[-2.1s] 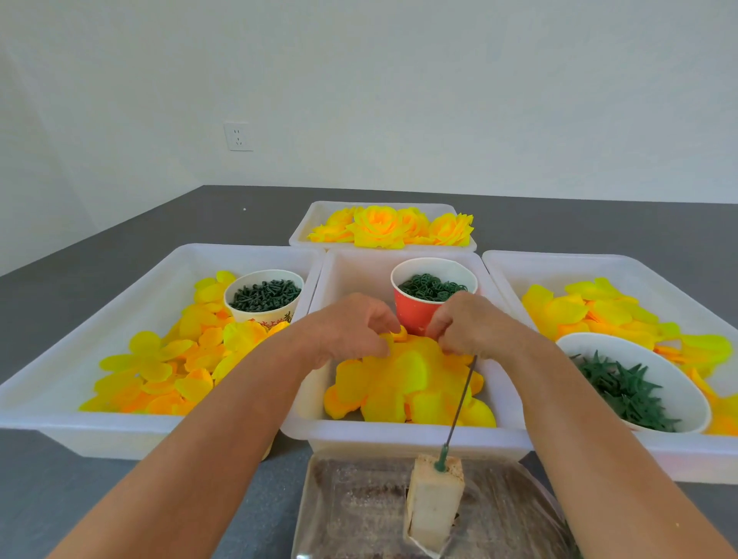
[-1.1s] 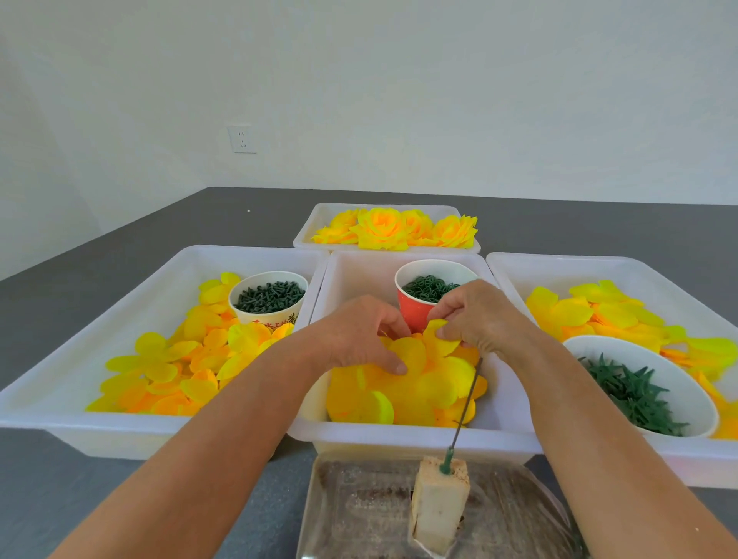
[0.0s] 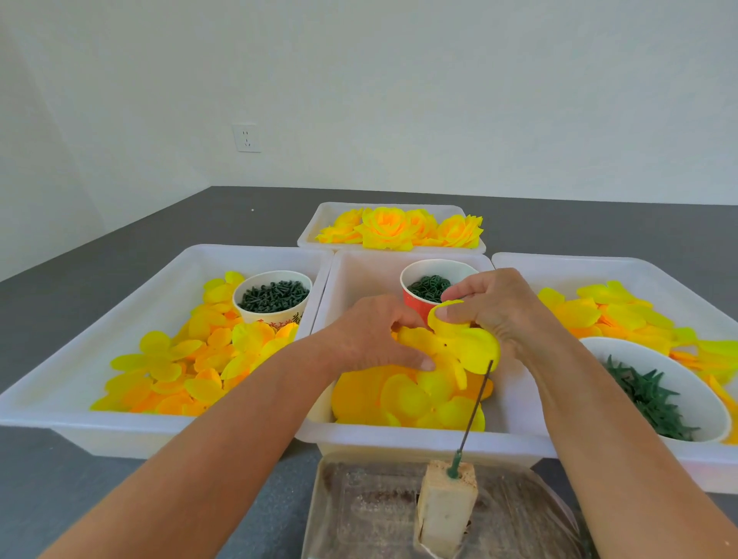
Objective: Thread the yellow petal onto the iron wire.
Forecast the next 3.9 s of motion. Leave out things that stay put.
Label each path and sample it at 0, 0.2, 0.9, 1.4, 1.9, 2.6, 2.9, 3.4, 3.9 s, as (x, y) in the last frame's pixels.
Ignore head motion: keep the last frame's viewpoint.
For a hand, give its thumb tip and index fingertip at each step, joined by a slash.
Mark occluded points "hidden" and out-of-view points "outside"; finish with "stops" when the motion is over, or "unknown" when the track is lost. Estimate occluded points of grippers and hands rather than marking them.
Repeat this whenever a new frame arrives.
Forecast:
yellow rounded four-lobed petal: (452, 340) (447, 314) (423, 274) (430, 271) (404, 269) (421, 268) (415, 273) (410, 276) (412, 281)
left hand: (433, 360)/(422, 337) (422, 314)/(429, 319) (406, 282)/(400, 291) (412, 269)/(392, 255) (387, 256)/(391, 263) (407, 272)/(411, 264) (404, 267)/(405, 261) (409, 285)/(402, 268) (418, 288)/(407, 272)
right hand: (429, 314)/(437, 297) (430, 286)/(441, 277) (428, 278)/(426, 277) (418, 273)/(446, 284) (420, 264)/(403, 267) (455, 236)/(438, 248) (442, 247)/(426, 254) (426, 262)/(423, 261) (420, 269)/(425, 274)

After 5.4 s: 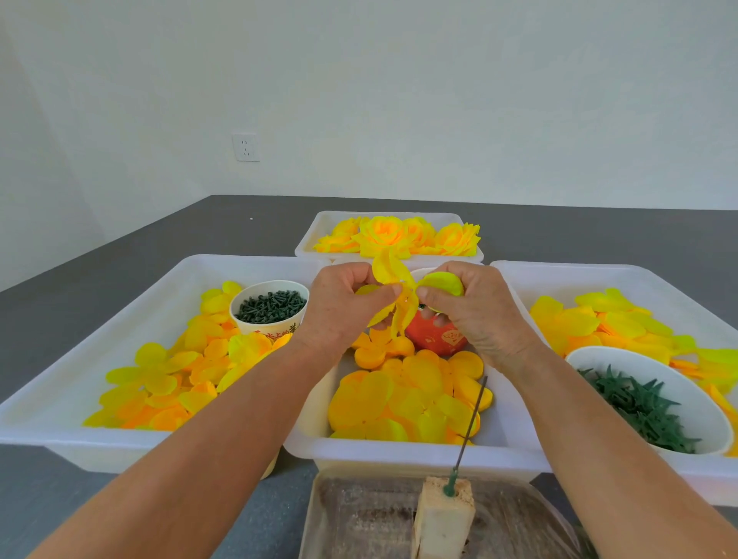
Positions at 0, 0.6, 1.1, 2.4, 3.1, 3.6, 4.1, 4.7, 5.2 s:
yellow rounded four-lobed petal: (413, 287) (443, 264) (422, 293) hidden hidden hidden hidden hidden hidden
yellow rounded four-lobed petal: hidden (376, 293) (396, 336) hidden hidden hidden hidden hidden hidden
yellow-orange pointed petal: hidden hidden hidden hidden hidden (606, 294) (599, 265) (508, 306) (494, 297)
left hand: (395, 282)/(388, 293) (359, 289)/(369, 279) (384, 322)/(383, 288) (471, 241)/(487, 251) (489, 280)/(503, 295) (484, 280)/(493, 300) (488, 276)/(492, 287) (500, 287)/(501, 289) (486, 270)/(477, 282)
right hand: (419, 287)/(422, 294) (447, 270)/(454, 257) (425, 295)/(414, 279) (594, 279)/(595, 285) (579, 339)/(589, 334) (632, 291)/(623, 283) (621, 259)/(630, 256) (512, 296)/(514, 290) (508, 301)/(526, 295)

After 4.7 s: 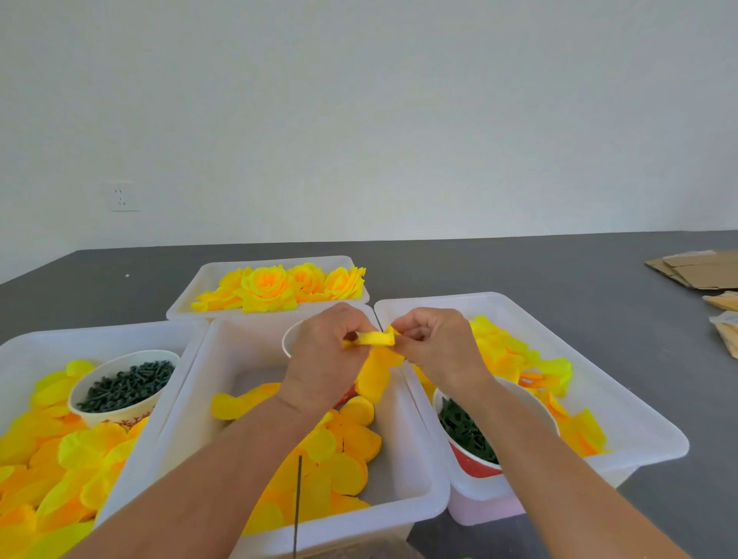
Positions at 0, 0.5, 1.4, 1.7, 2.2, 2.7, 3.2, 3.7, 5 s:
yellow-orange pointed petal: (379, 349) (364, 343) (382, 341) (383, 336) (367, 336) (374, 338) (378, 340) (377, 342) (388, 351)
yellow pointed petal: hidden hidden hidden hidden (404, 305) (435, 304) (444, 326) hidden hidden
left hand: (370, 333)/(370, 335) (356, 317)/(349, 329) (393, 349)/(381, 318) (398, 359)/(377, 304) (369, 342)/(355, 300) (376, 342)/(364, 307) (379, 339)/(366, 312) (380, 338)/(367, 313) (376, 328)/(374, 342)
right hand: (383, 339)/(384, 333) (377, 346)/(390, 338) (402, 309)/(404, 326) (417, 299)/(425, 327) (432, 300)/(428, 324) (450, 308)/(454, 315) (457, 331)/(458, 337) (454, 331)/(469, 321) (382, 328)/(391, 334)

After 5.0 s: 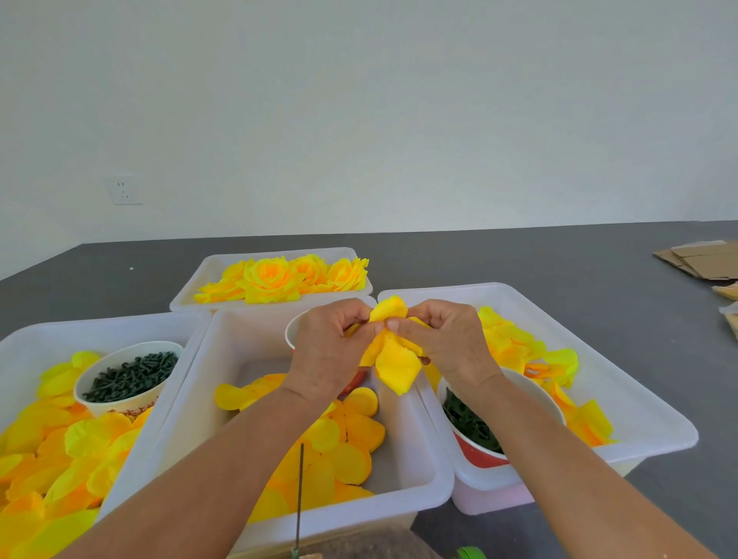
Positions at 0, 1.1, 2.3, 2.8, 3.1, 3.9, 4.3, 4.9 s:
yellow-orange pointed petal: (391, 341) (384, 338) (387, 334) (379, 334) (361, 333) (374, 321) (376, 320) (419, 307)
yellow pointed petal: hidden hidden hidden hidden (398, 298) (443, 294) hidden hidden
left hand: (379, 318)/(377, 332) (375, 320)/(368, 323) (385, 319)/(390, 321) (369, 315)/(367, 323) (347, 318)/(335, 326) (357, 307)/(355, 321) (359, 307)/(364, 319) (363, 311)/(375, 312)
right hand: (385, 318)/(395, 324) (372, 317)/(383, 333) (384, 319)/(384, 332) (388, 320)/(392, 328) (400, 314)/(405, 322) (454, 304)/(442, 305) (454, 336)/(435, 322) (433, 303)/(434, 311)

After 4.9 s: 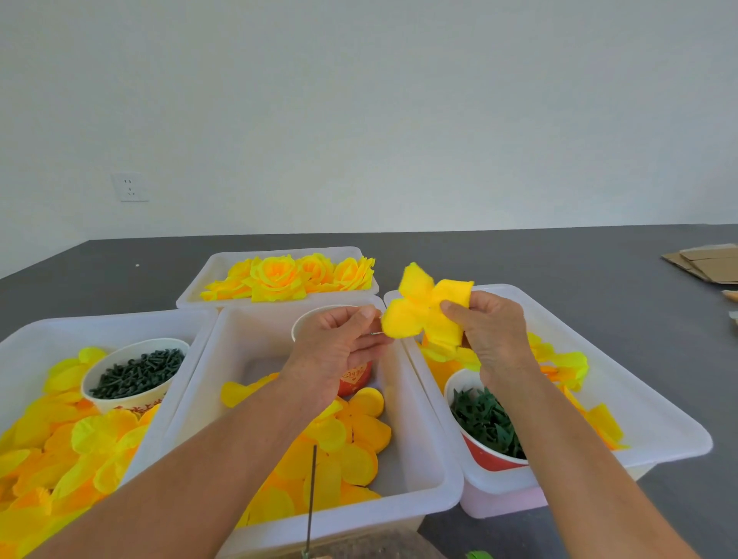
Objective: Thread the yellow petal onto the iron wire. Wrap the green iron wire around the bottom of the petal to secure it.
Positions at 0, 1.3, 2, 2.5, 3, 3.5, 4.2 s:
small green plastic piece: hidden hidden hidden hidden hidden (164, 335) (244, 351)
left hand: (371, 311)/(382, 312) (290, 290)/(297, 301) (144, 374)/(142, 360) (132, 370)/(132, 364) (122, 334)/(130, 339) (159, 317)/(156, 338) (252, 309)/(234, 358)
right hand: (441, 304)/(442, 312) (403, 336)/(399, 340) (210, 359)/(222, 372) (232, 364)/(229, 377) (247, 358)/(250, 367) (284, 322)/(279, 329) (248, 364)/(262, 348)

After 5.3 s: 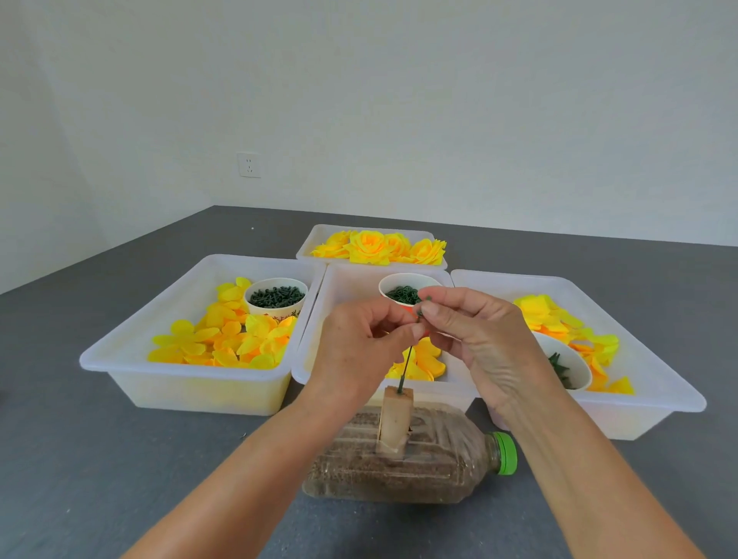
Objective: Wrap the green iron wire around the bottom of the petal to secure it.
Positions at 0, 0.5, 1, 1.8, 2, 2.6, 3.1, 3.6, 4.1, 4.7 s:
small green plastic piece: (420, 309) (415, 314) (407, 346) (404, 367) stops
yellow rounded four-lobed petal: hidden hidden hidden hidden hidden hidden hidden (279, 263) (370, 281) (416, 292)
left hand: (426, 324)/(428, 328) (424, 332)/(425, 334) (397, 345)/(408, 344) (396, 343)/(394, 351) (370, 330)/(370, 337) (275, 321)/(268, 309) (255, 313)/(259, 313) (272, 246)/(269, 239) (362, 276)/(365, 258) (405, 281)/(404, 267)
right hand: (424, 309)/(416, 295) (412, 323)/(415, 304) (402, 362)/(404, 342) (394, 381)/(401, 378) (393, 381)/(403, 379) (394, 382)/(402, 381) (393, 380)/(398, 376) (392, 383)/(398, 382) (395, 384)/(397, 374) (417, 297)/(414, 283)

